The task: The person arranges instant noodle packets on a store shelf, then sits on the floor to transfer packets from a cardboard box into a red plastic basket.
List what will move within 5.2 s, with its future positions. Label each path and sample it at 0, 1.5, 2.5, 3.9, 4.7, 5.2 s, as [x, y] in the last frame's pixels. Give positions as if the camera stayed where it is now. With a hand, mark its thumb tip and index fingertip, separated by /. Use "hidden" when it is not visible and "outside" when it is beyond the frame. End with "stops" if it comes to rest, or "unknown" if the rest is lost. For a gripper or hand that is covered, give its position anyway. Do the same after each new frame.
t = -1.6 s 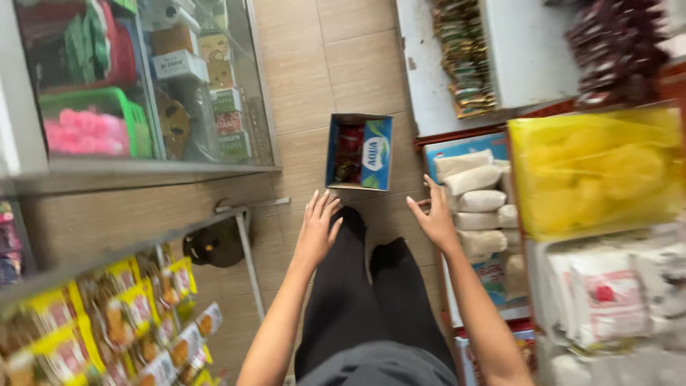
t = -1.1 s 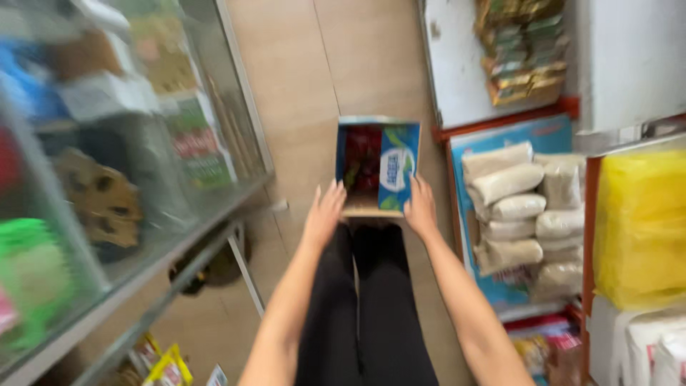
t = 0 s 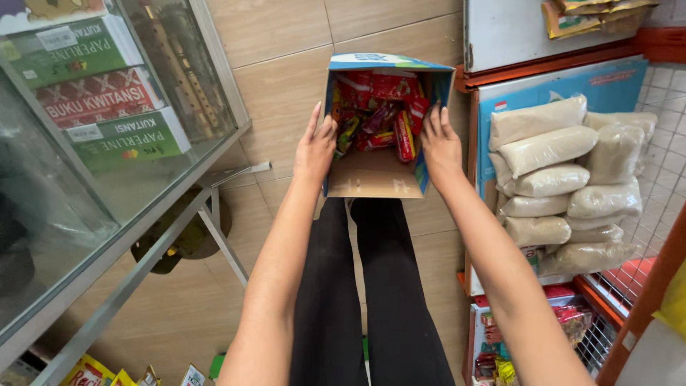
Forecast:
blue Aqua cardboard box: [381, 129] [385, 188] stops

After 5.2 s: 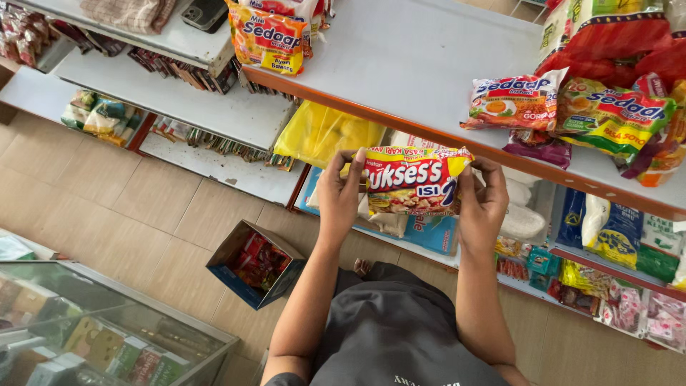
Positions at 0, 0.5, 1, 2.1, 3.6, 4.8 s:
yellow and red Sukses's noodle packet: [412, 180] [411, 172] [414, 135] [399, 65] outside outside
white and orange Sedaap noodle packet: [514, 102] [514, 102] [514, 102] [514, 102] [514, 102] [490, 70]
left hand: [361, 155]/[366, 160] [348, 144]/[350, 143] [357, 148]/[368, 146] [337, 62]/[339, 58] [334, 72]/[332, 55] [337, 75]/[339, 65]
right hand: [468, 170]/[471, 157] [472, 157]/[481, 158] [475, 134]/[483, 138] [450, 68]/[459, 71] outside [490, 84]/[526, 78]

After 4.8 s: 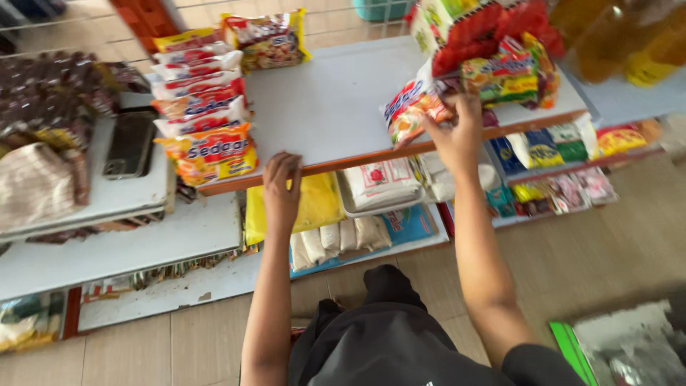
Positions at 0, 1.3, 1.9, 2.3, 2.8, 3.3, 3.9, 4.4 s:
white and orange Sedaap noodle packet: [416, 107] [323, 136] [272, 57] [277, 46] stops
green Sedaap noodle packet: [501, 79] [501, 79] [501, 79] [501, 79] [501, 79] [501, 84] [366, 154] [345, 180]
left hand: [299, 167]/[297, 159] [284, 135]/[273, 118] [284, 130]/[265, 103] [289, 137]/[275, 115] [306, 135]/[300, 116] [360, 152]/[358, 136] [328, 170]/[326, 159] [299, 183]/[302, 173]
right hand: [422, 116]/[447, 102] [345, 148]/[347, 136] [290, 62]/[300, 51] [325, 94]/[335, 73] [500, 119]/[524, 113] [519, 96]/[524, 101] [396, 170]/[406, 148] [384, 182]/[386, 173]

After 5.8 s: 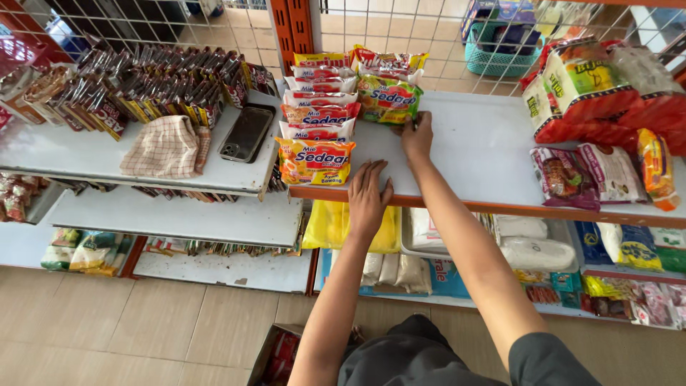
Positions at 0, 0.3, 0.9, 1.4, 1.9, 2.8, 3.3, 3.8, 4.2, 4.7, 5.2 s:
purple Indomie rendang noodle packet: [565, 178] [565, 178] [565, 178] [509, 154] [443, 166] [440, 183] [428, 198] [412, 201] [415, 202] [421, 144] [391, 118]
left hand: [389, 181]/[383, 162] [391, 184]/[384, 164] [390, 184]/[386, 166] [390, 182]/[385, 164] [388, 184]/[380, 162] [418, 185]/[406, 174] [395, 210]/[395, 212] [376, 207]/[375, 208] [372, 209]/[371, 210] [379, 202]/[382, 182] [376, 204]/[382, 184]
right hand: [408, 117]/[413, 118] [412, 121]/[423, 115] [582, 199]/[598, 197] [476, 194]/[477, 183] [442, 174]/[449, 169] [476, 206]/[475, 202] [460, 216]/[460, 215] [462, 219]/[459, 215] [432, 224]/[436, 213] [434, 158]/[443, 150] [406, 126]/[415, 118]

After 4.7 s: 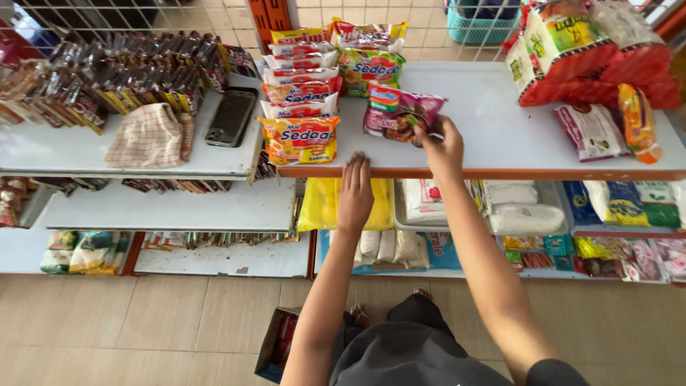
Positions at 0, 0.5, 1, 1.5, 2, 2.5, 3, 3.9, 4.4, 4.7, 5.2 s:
purple Indomie rendang noodle packet: [403, 115] [372, 91] [372, 88] [362, 77] stops
purple Indomie rendang noodle packet: [592, 132] [592, 132] [592, 132] [592, 132] [592, 132] [592, 132] [601, 112] [574, 125] [458, 156] [367, 175] [339, 163]
yellow-orange Sedaap noodle packet: [639, 123] [639, 123] [639, 123] [639, 123] [639, 123] [639, 123] [665, 102] outside [558, 108] [447, 111] [424, 123]
left hand: [364, 177]/[366, 157] [362, 180]/[366, 158] [361, 181]/[366, 158] [366, 176]/[371, 158] [444, 163]/[436, 134] [615, 154]/[632, 113] [612, 133]/[634, 102] [576, 125]/[563, 122] [452, 163]/[441, 156] [357, 189]/[347, 182] [321, 177]/[316, 172]
right hand: [417, 128]/[426, 120] [387, 98]/[396, 89] [388, 95]/[400, 84] [405, 99]/[424, 88] [678, 178]/[675, 176] [676, 145]/outside outside outside [582, 124]/[579, 112] [468, 125]/[467, 117] [442, 123]/[445, 122]

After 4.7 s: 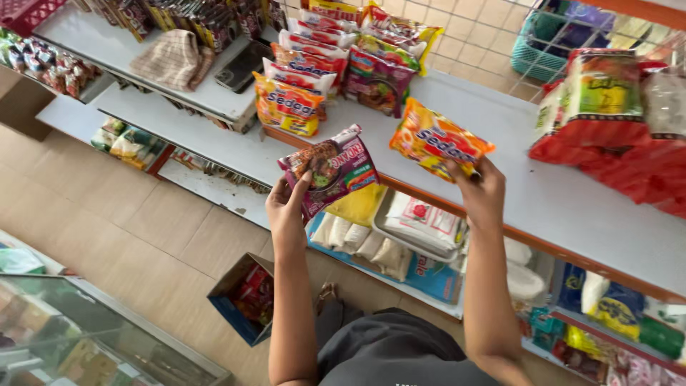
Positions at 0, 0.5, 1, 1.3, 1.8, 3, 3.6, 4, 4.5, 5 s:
purple Indomie rendang noodle packet: [329, 170] [297, 145] [337, 141] [351, 137] [324, 85] [324, 73] [287, 70] stops
yellow-orange Sedaap noodle packet: [439, 140] [419, 144] [435, 151] [435, 151] [435, 151] [435, 151] [451, 156] [440, 161] [380, 113] [361, 105]
left hand: [305, 178]/[304, 168] [282, 154]/[283, 148] [331, 167]/[332, 155] [348, 181]/[344, 163] [345, 186]/[347, 157] [343, 180]/[349, 156] [340, 181]/[347, 157] stops
right hand: [450, 162]/[456, 154] [435, 151]/[442, 152] [373, 187]/[392, 168] [378, 168]/[407, 156] [367, 107]/[370, 82] [362, 111]/[368, 70] [469, 162]/[495, 179] [474, 165]/[479, 170] [415, 130]/[422, 129] [376, 118]/[400, 114]

